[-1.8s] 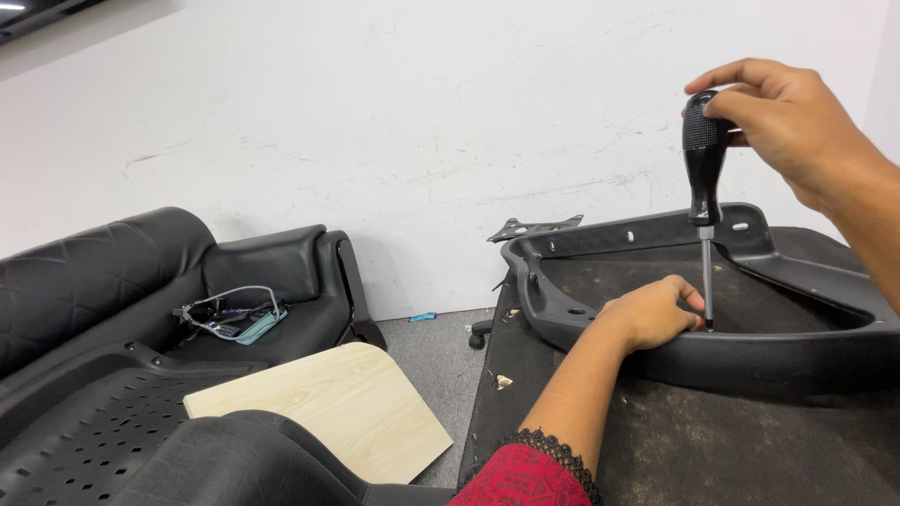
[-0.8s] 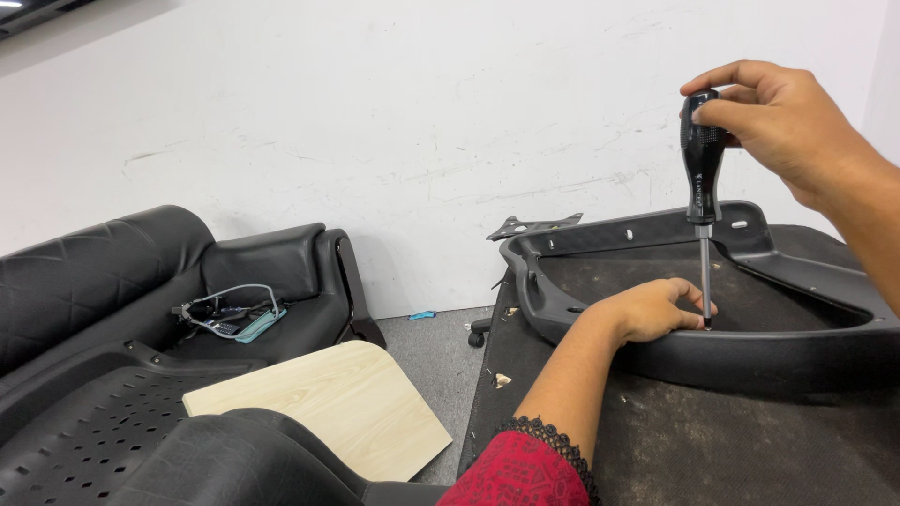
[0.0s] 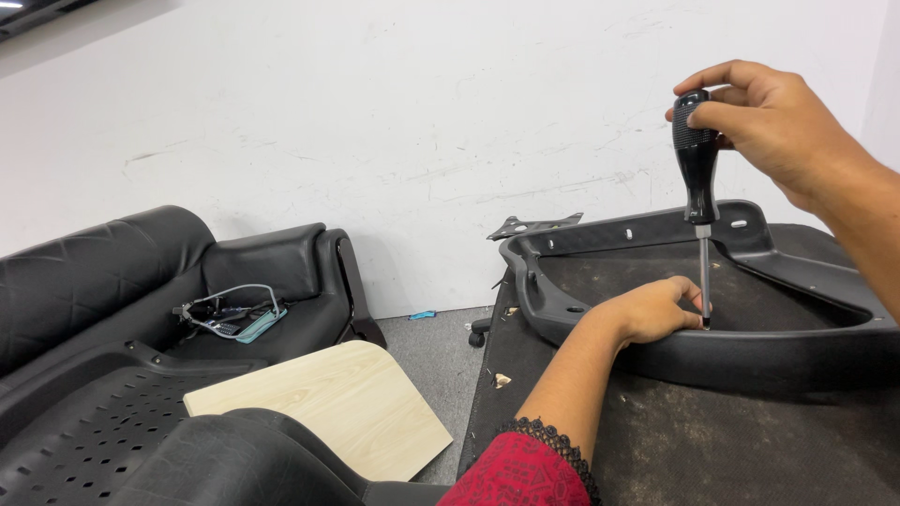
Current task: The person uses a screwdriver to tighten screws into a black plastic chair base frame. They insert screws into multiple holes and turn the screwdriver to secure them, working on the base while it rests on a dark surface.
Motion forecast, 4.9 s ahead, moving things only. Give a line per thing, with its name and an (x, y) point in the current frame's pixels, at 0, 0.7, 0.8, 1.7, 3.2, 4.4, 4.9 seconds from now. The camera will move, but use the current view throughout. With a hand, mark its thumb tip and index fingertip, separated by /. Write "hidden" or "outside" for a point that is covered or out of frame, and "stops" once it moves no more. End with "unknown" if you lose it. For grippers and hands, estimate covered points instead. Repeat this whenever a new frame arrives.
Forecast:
left hand: (704, 326)/(702, 313) (710, 324)/(701, 316) (709, 325)/(700, 317) (702, 323)/(702, 316) (707, 303)/(701, 328) stops
right hand: (689, 118)/(680, 98) (677, 128)/(677, 98) (667, 144)/(681, 102) (680, 142)/(681, 93) (702, 111)/(690, 97) (693, 142)/(697, 93) (698, 130)/(707, 87)

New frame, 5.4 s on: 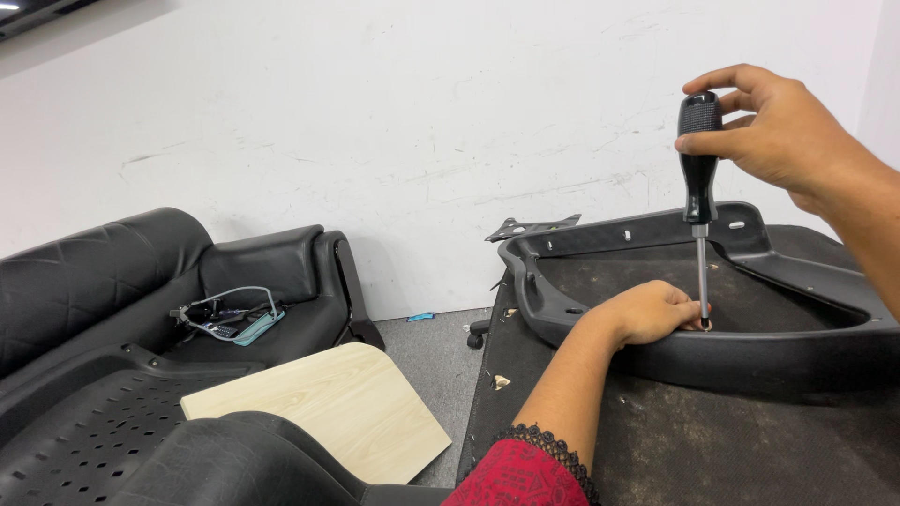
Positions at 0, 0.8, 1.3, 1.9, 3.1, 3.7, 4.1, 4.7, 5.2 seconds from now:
black-handled screwdriver: (699, 193) (717, 173) (679, 212) (741, 297) (753, 331) stops
left hand: (705, 307)/(697, 328) (707, 328)/(704, 330) (711, 319)/(701, 328) (701, 305)/(694, 317) (671, 305)/(668, 293) (688, 324)/(677, 309) (713, 339)/(696, 322) (806, 321)/(794, 304) outside
right hand: (684, 147)/(694, 97) (715, 129)/(737, 66) (682, 185)/(688, 157) (732, 307)/(715, 276) (674, 315)/(686, 311) (690, 302)/(698, 300) (712, 294)/(723, 288) (810, 276)/(821, 277) outside

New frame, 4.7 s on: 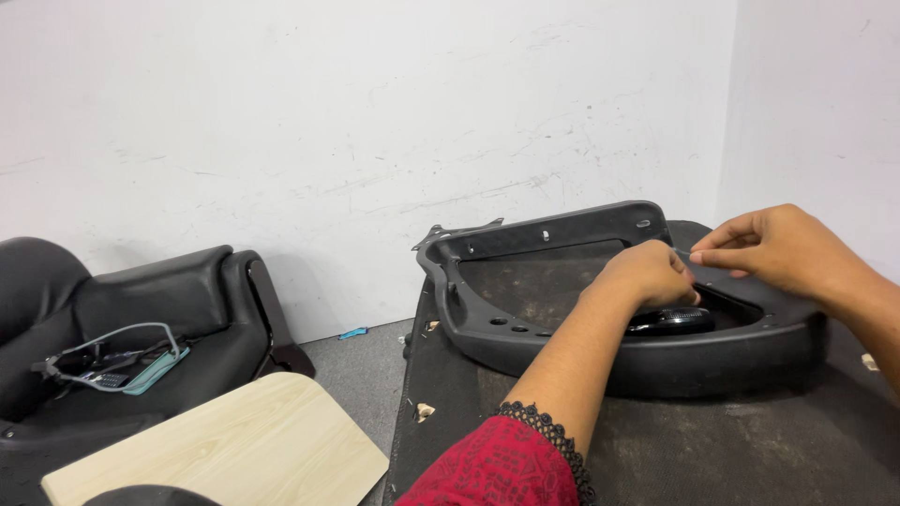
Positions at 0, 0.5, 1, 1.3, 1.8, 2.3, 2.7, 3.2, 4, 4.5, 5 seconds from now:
black-handled screwdriver: (661, 323) (661, 323) (661, 323) (661, 323) (661, 323) (661, 323) (661, 323) (637, 306) (631, 281) (630, 255) (642, 204)
black plastic chair frame: (640, 363) (640, 363) (640, 363) (640, 363) (640, 363) (640, 363) (640, 363) (640, 363) (641, 363) (625, 358) (575, 357)
left hand: (697, 304)/(687, 288) (895, 269)/(874, 242) outside outside outside outside (749, 281)/(717, 271) (600, 318)/(584, 324) (697, 298)/(673, 305) (664, 310)/(654, 320) (590, 324)/(578, 336)
right hand: (699, 262)/(708, 262) (895, 263)/(899, 260) outside outside outside outside/(890, 225) (719, 267)/(714, 251) (665, 321)/(659, 306) (651, 292)/(645, 275) (646, 252)/(639, 246) (668, 162)/(655, 186)

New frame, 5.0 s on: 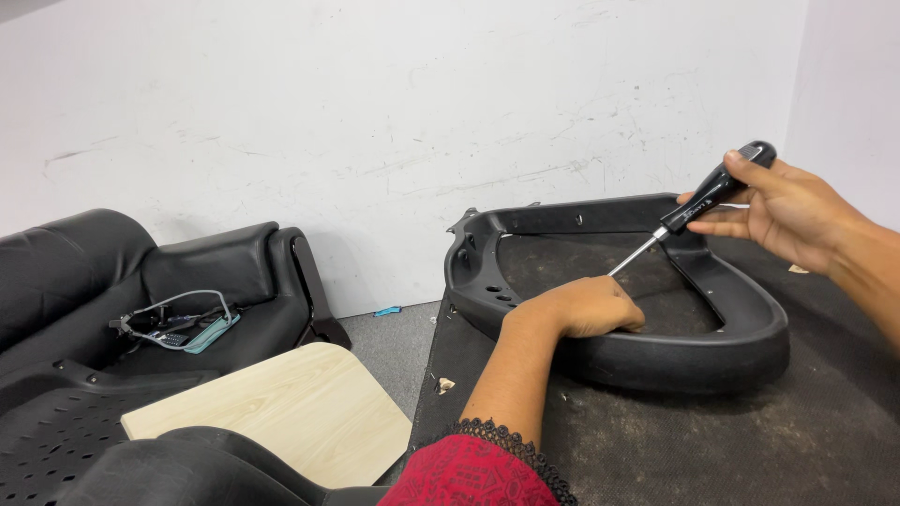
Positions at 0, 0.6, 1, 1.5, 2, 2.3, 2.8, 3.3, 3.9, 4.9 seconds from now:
black-handled screwdriver: (699, 202) (693, 198) (691, 193) (676, 199) (629, 206) (607, 207) (624, 202) stops
black plastic chair frame: (619, 358) (616, 362) (577, 350) (575, 352) (603, 363) stops
left hand: (636, 325)/(622, 337) (703, 317)/(679, 336) (623, 316)/(620, 320) (608, 322)/(610, 326) (605, 305)/(600, 308) (607, 305)/(592, 317) stops
right hand: (731, 157)/(714, 183) (690, 196)/(700, 184) (691, 167)/(696, 159) (672, 172)/(672, 166) (615, 194)/(615, 166) (604, 212)/(601, 120) (604, 219)/(620, 91) stops

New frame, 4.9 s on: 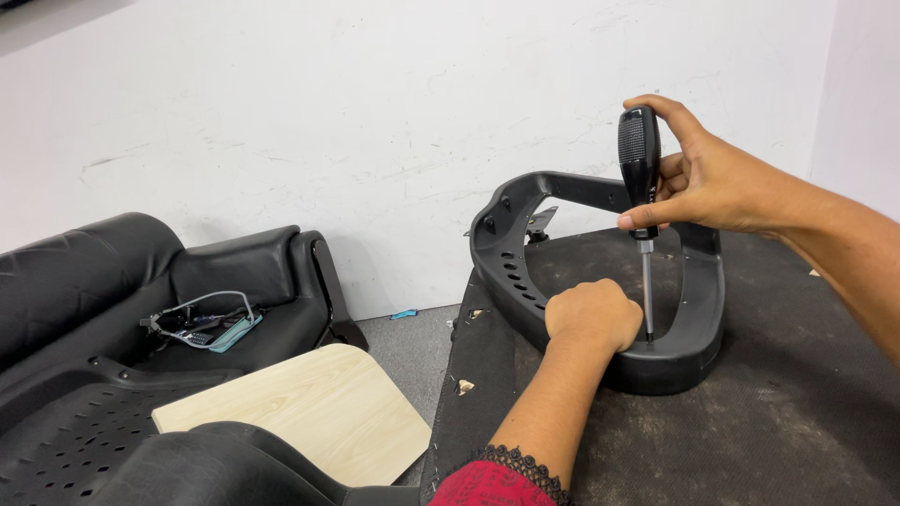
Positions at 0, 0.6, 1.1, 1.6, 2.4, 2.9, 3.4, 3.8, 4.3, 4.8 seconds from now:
left hand: (622, 309)/(613, 322) (622, 309)/(615, 319) (638, 312)/(633, 318) (634, 311)/(626, 316) (629, 305)/(627, 314) (627, 304)/(627, 313) (627, 301)/(626, 310) stops
right hand: (620, 226)/(638, 101) (620, 226)/(641, 99) (623, 225)/(642, 100) (622, 226)/(642, 101) (621, 225)/(639, 103) (618, 228)/(628, 105) (622, 222)/(619, 103) (615, 197)/(618, 110) (621, 191)/(627, 104) (623, 189)/(635, 104)

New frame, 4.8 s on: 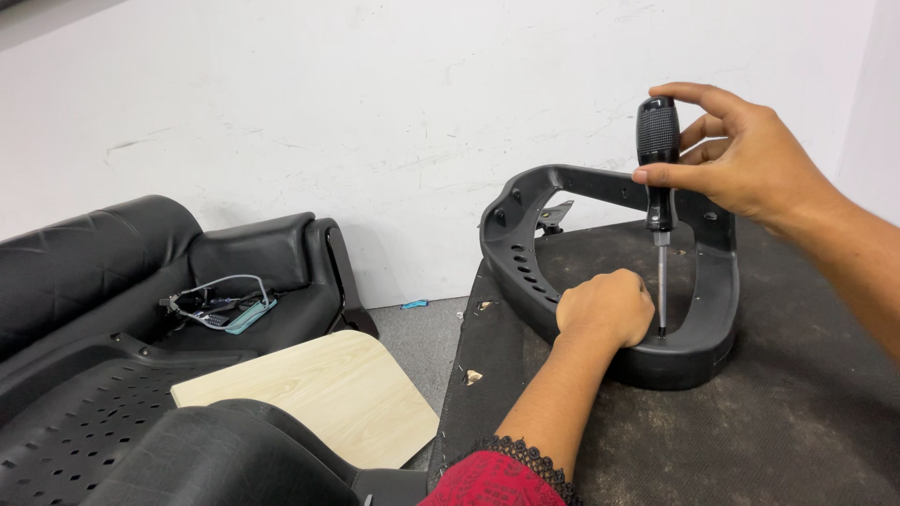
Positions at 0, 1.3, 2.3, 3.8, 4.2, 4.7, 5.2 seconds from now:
right hand: (643, 184)/(659, 99) (623, 194)/(640, 95) (642, 188)/(667, 84) (635, 195)/(655, 91) (632, 209)/(667, 91) (651, 203)/(675, 87) (640, 196)/(669, 86)

